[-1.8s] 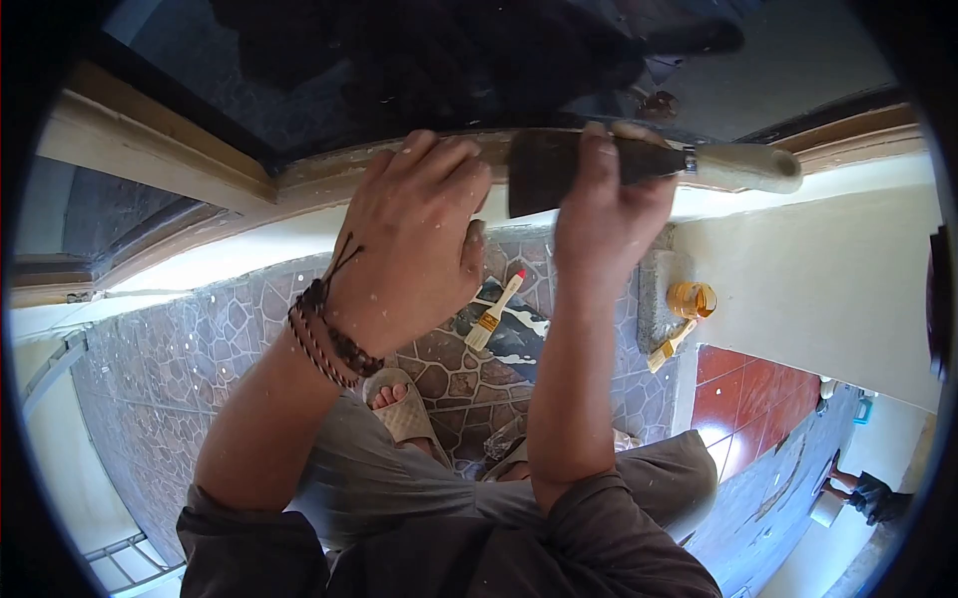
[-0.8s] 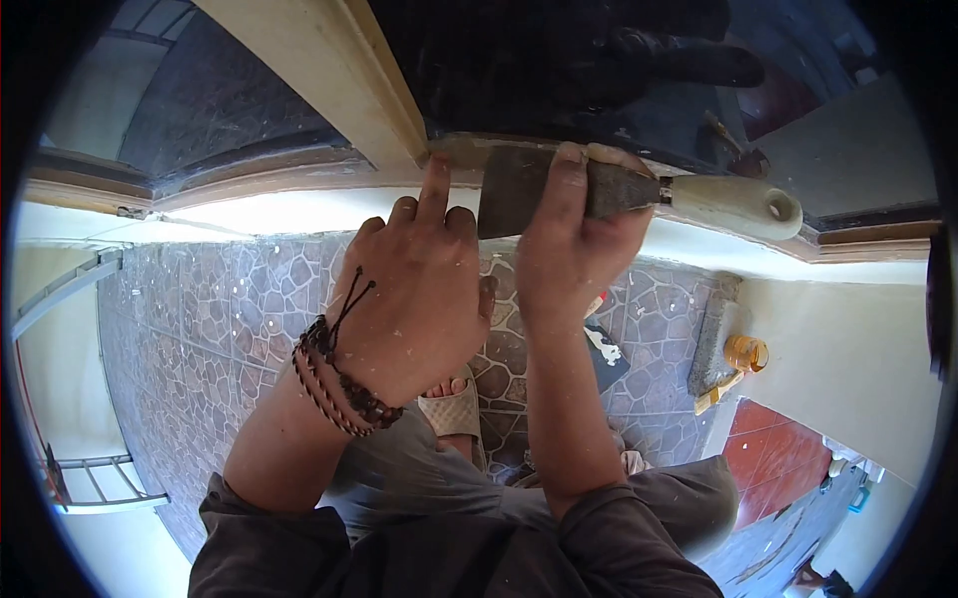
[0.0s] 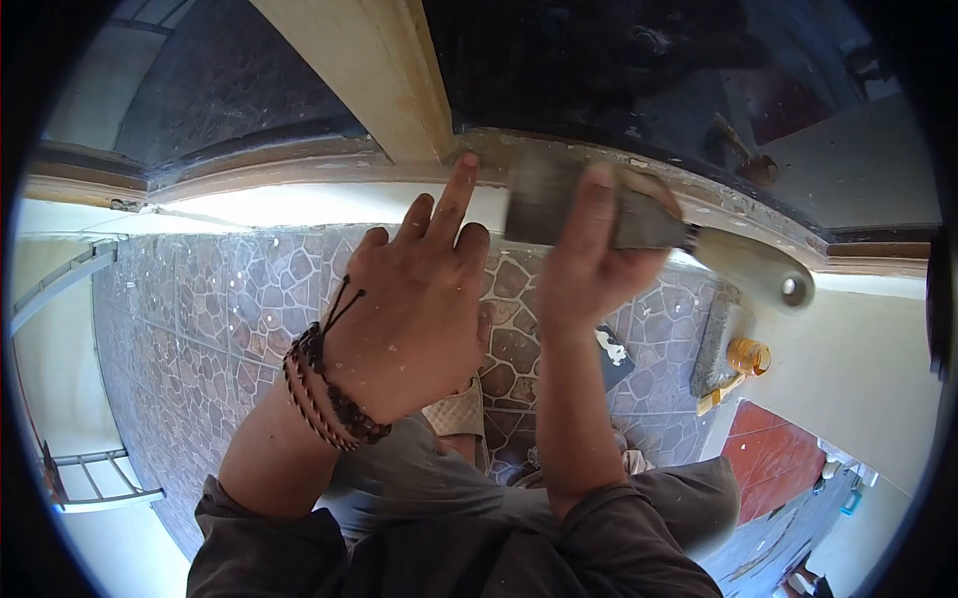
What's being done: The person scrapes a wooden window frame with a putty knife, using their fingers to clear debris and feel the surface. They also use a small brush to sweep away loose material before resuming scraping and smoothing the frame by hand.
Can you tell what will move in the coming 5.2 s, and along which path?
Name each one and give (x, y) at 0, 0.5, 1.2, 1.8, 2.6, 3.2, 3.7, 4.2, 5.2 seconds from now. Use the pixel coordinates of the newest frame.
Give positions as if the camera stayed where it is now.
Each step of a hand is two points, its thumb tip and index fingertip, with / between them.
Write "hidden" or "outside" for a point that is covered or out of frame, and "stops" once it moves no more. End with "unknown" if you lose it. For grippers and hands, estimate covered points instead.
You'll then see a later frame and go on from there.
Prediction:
putty knife with wooden handle: (662, 227) (696, 231) (751, 275) (698, 263) (661, 190) (685, 267) (608, 258) (611, 286) (665, 276)
left hand: (469, 303)/(457, 247) (440, 302)/(432, 233) (524, 323)/(528, 255) (529, 325)/(528, 252) (541, 329)/(531, 264) (529, 331)/(514, 268) (522, 327)/(506, 262) (517, 318)/(502, 249) (530, 331)/(522, 250)
right hand: (613, 170)/(625, 176) (657, 202)/(672, 190) (716, 247)/(732, 239) (615, 226)/(627, 214) (599, 196)/(604, 180) (594, 227)/(616, 217) (562, 226)/(552, 214) (543, 259)/(556, 220) (588, 232)/(582, 220)

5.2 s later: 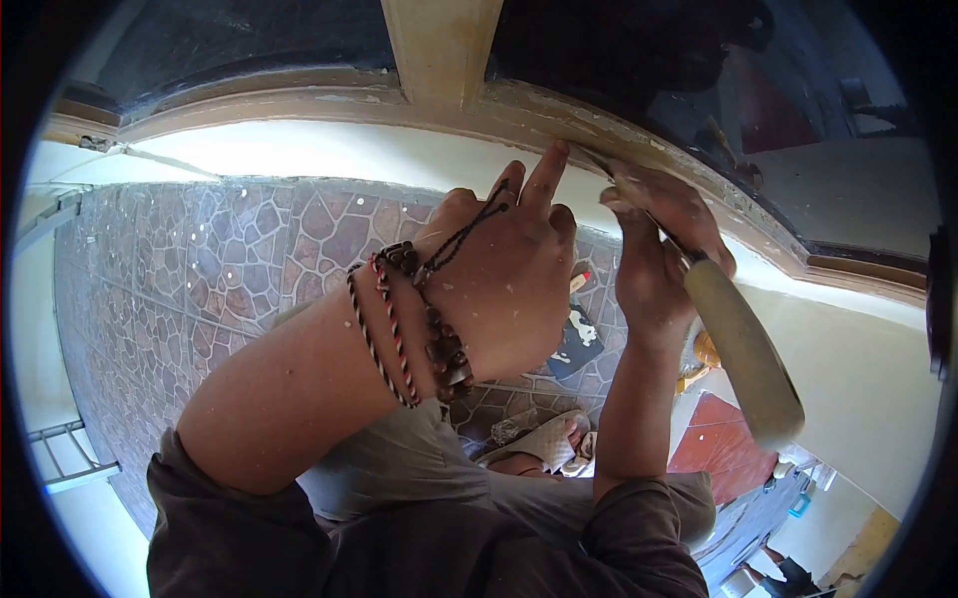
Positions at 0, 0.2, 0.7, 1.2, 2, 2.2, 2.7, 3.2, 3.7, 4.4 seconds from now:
putty knife with wooden handle: (686, 254) (638, 242) (668, 232) (667, 223) (618, 145) (635, 133) (589, 167) (648, 225) (590, 158) (586, 121)
left hand: (537, 297)/(536, 212) (528, 293)/(525, 210) (524, 322)/(553, 280) (468, 295)/(487, 231) (495, 290)/(498, 211) (491, 293)/(495, 209) (468, 295)/(467, 225) (421, 215)/(456, 134) (483, 228)/(480, 143) (529, 251)/(504, 157)
right hand: (609, 202)/(612, 188) (583, 198)/(586, 182) (582, 181)/(597, 164) (576, 176)/(599, 159) (549, 134)/(563, 124) (544, 126)/(563, 109) (493, 164)/(509, 140) (569, 191)/(570, 169) (525, 153)/(517, 124) (518, 139)/(514, 113)

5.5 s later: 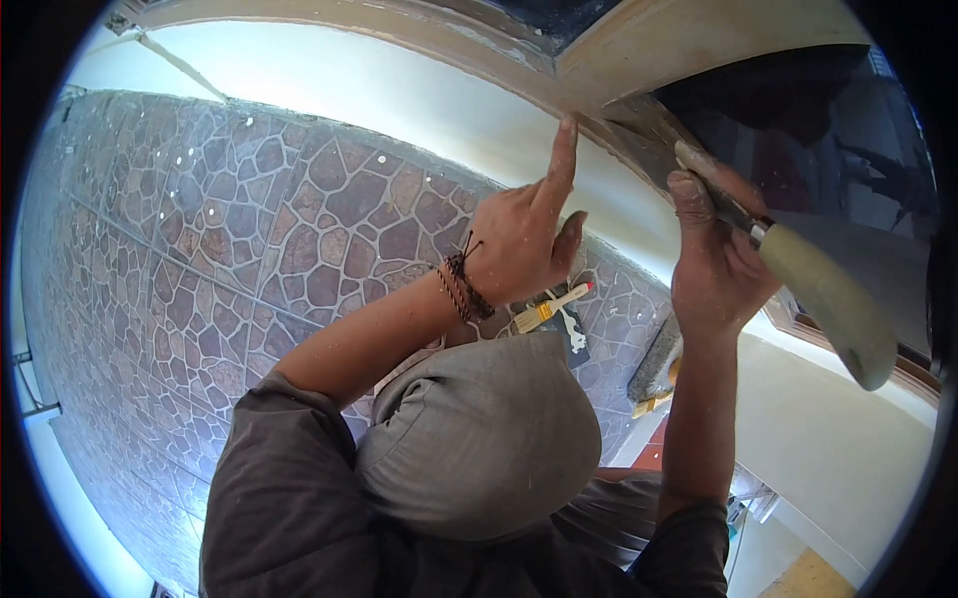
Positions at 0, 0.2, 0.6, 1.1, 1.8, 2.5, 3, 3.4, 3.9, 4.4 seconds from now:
putty knife with wooden handle: (745, 220) (731, 243) (669, 269) (644, 283) (574, 246) (724, 253) (619, 274) (664, 224) (657, 216) (655, 198)
left hand: (576, 225)/(558, 122) (577, 209)/(559, 110) (575, 194)/(575, 138) (575, 166)/(586, 159) (535, 160)/(545, 122) (586, 220)/(592, 192) (596, 217)/(588, 219) (629, 193)/(638, 202) (627, 176)/(637, 194) (615, 155)/(631, 173)
right hand: (671, 180)/(690, 155) (655, 184)/(669, 160) (626, 196)/(632, 170) (621, 205)/(618, 172) (549, 219)/(555, 146) (691, 222)/(699, 202) (691, 370)/(729, 296) (643, 233)/(646, 230) (633, 222)/(646, 219) (627, 197)/(642, 196)

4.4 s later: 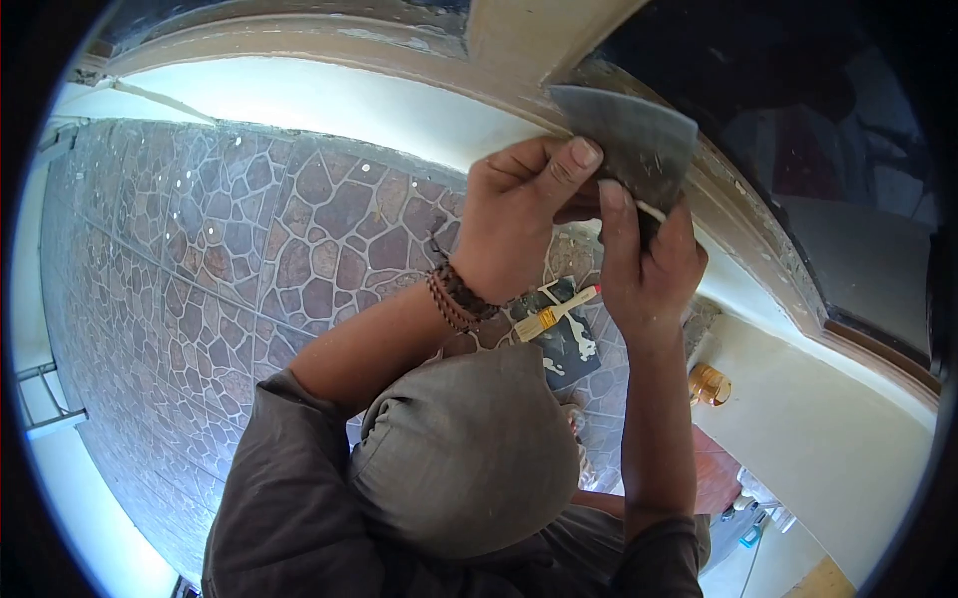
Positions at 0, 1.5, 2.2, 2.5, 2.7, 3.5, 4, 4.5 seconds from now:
putty knife with wooden handle: (636, 194) (577, 163) (534, 133) (583, 156) (538, 132) (473, 83) (560, 111) (557, 88)
left hand: (574, 144)/(602, 165) (520, 121)/(552, 143) (464, 107)/(505, 124) (528, 134)/(558, 151) (480, 114)/(520, 123) (420, 86)/(471, 99) (482, 88)/(530, 114) (459, 80)/(518, 105)
right hand: (601, 195)/(622, 193) (553, 165)/(585, 179) (531, 154)/(555, 153) (567, 168)/(592, 174) (512, 145)/(544, 150) (475, 112)/(509, 119) (542, 134)/(575, 137) (536, 112)/(566, 98)

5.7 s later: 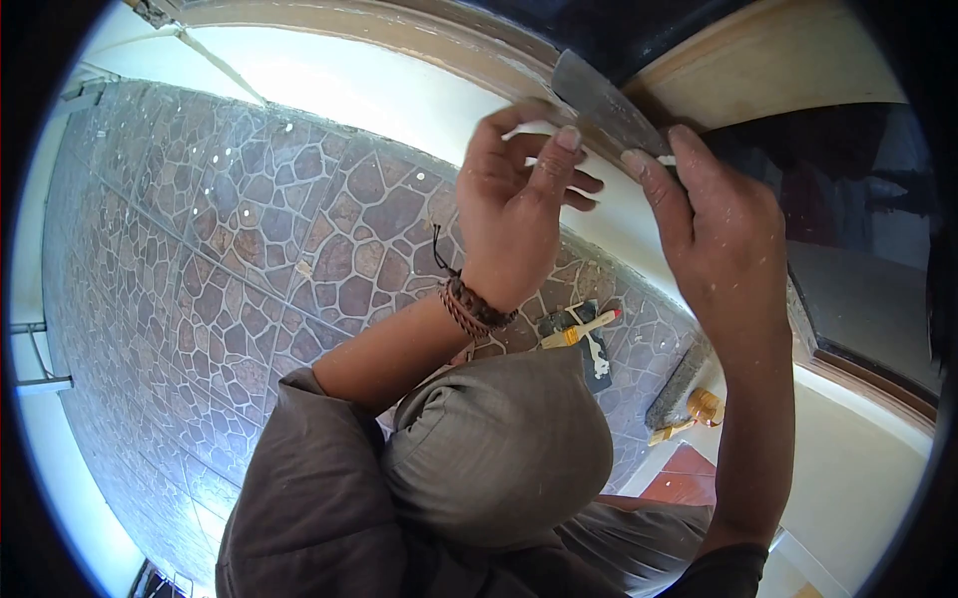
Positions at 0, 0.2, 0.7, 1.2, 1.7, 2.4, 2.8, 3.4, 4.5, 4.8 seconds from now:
putty knife with wooden handle: (648, 147) (642, 144) (657, 204) (654, 183) (655, 166) (688, 306) (690, 289) (725, 261) (649, 202) (688, 204)
left hand: (567, 129)/(553, 106) (594, 175)/(536, 99) (540, 167)/(522, 131) (596, 217)/(559, 118) (614, 251)/(575, 124) (562, 207)/(585, 148) (620, 242)/(620, 182) (664, 323)/(683, 243) (651, 305)/(652, 190) (651, 305)/(662, 188)
right hand: (649, 167)/(666, 156) (641, 164)/(656, 149) (628, 221)/(647, 219) (628, 193)/(649, 188) (636, 176)/(651, 169) (685, 332)/(687, 294) (722, 358)/(710, 267) (758, 349)/(793, 277) (685, 291)/(710, 218) (743, 262)/(782, 191)

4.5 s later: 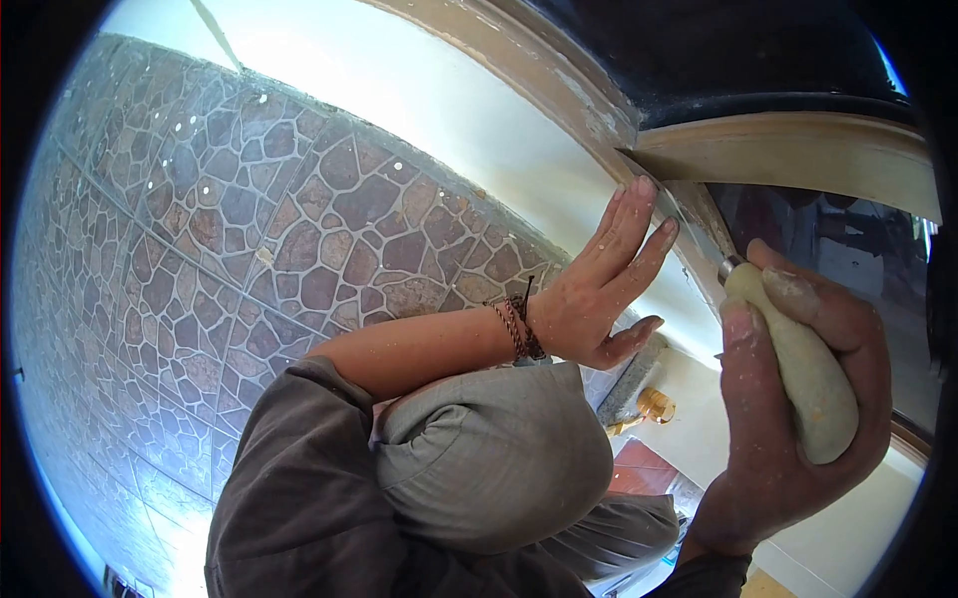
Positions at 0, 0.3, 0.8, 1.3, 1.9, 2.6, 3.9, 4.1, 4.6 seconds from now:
putty knife with wooden handle: (724, 266) (745, 269) (737, 277) (753, 267) (718, 237) (710, 228) (695, 343) (679, 396) (735, 400)
left hand: (645, 320)/(672, 225) (646, 321)/(682, 225) (649, 318)/(680, 225) (645, 322)/(686, 238) (637, 319)/(664, 222) (634, 314)/(655, 211) (575, 120)/(537, 123) (515, 98)/(470, 71) (648, 277)/(684, 236)
right hand: (738, 335)/(772, 292) (780, 320)/(812, 276) (765, 332)/(789, 292) (793, 323)/(811, 279) (764, 317)/(791, 259) (756, 290)/(770, 238) (752, 406)/(761, 360) (740, 405)/(734, 388) (780, 447)/(776, 419)

